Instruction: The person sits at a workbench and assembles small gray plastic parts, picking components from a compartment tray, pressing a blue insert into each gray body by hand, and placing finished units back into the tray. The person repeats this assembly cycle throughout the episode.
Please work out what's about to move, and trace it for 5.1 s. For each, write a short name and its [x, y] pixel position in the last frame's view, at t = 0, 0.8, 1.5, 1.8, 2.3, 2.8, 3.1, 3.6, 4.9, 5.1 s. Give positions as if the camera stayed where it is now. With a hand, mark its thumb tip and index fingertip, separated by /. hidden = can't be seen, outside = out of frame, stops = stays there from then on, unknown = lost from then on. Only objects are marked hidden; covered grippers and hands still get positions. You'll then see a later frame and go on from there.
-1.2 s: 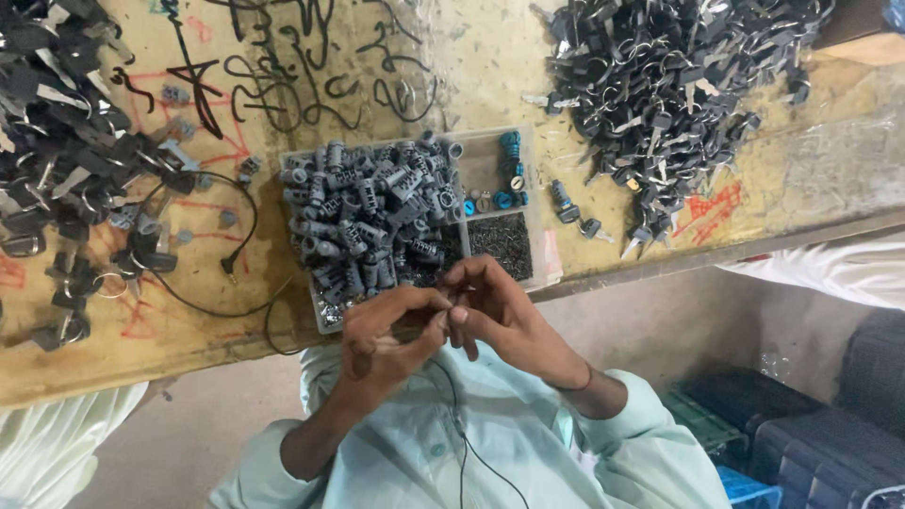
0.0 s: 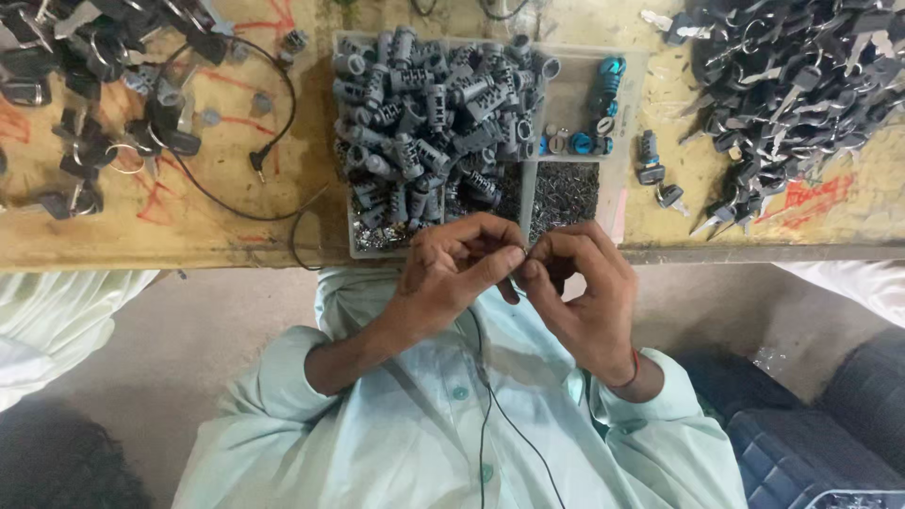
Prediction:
gray plastic lock cylinder body: [479, 189] [479, 189] [479, 189] [489, 187] [537, 247] [524, 268] [519, 258] [510, 278] stops
small blue insert cap: hidden hidden hidden hidden hidden hidden hidden hidden [602, 105] [599, 206]
left hand: [511, 254]/[520, 243] [517, 260]/[522, 247] [492, 305]/[501, 296] [493, 310]/[498, 302] [506, 286]/[515, 283] [513, 278]/[505, 275] [519, 279]/[516, 255] [504, 282]/[507, 268] [517, 294]/[513, 268] [517, 287]/[512, 260]
right hand: [533, 265]/[542, 253] [534, 264]/[544, 248] [525, 268]/[523, 255] [504, 207]/[516, 187] [542, 259]/[541, 236] [547, 259]/[531, 253] [547, 266]/[535, 241] [594, 100]/[609, 101] [607, 109]/[617, 98] [590, 202]/[587, 197]

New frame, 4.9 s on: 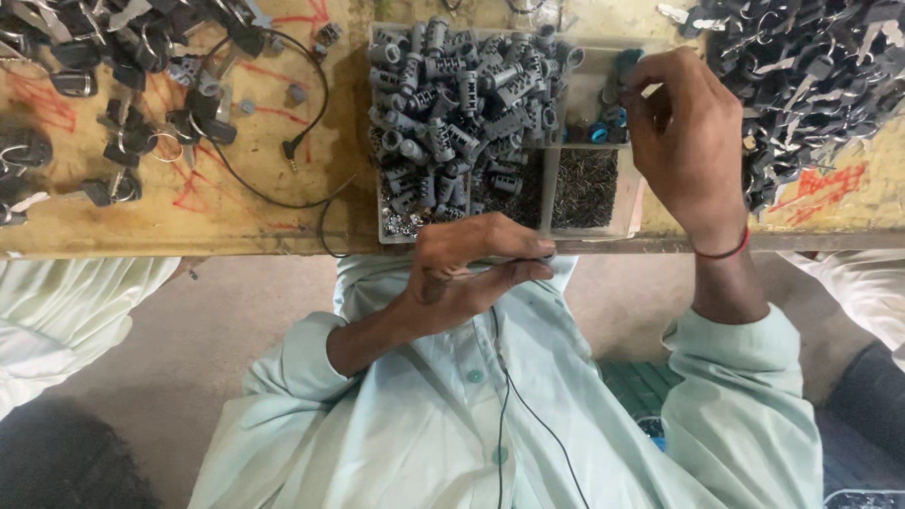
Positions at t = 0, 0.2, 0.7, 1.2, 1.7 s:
gray plastic lock cylinder body: [544, 257] [546, 252] [547, 269] [546, 300] [555, 289]
small blue insert cap: [624, 93] [623, 189] [613, 215] [605, 239] [566, 293]
left hand: [545, 273]/[543, 247] [545, 268]/[541, 240] [538, 279]/[542, 253] [540, 311]/[546, 292] [549, 304]/[555, 294]
right hand: [628, 97]/[638, 86] [613, 186]/[611, 180] [560, 275]/[563, 259] [609, 240]/[621, 225] [570, 296]/[585, 285]

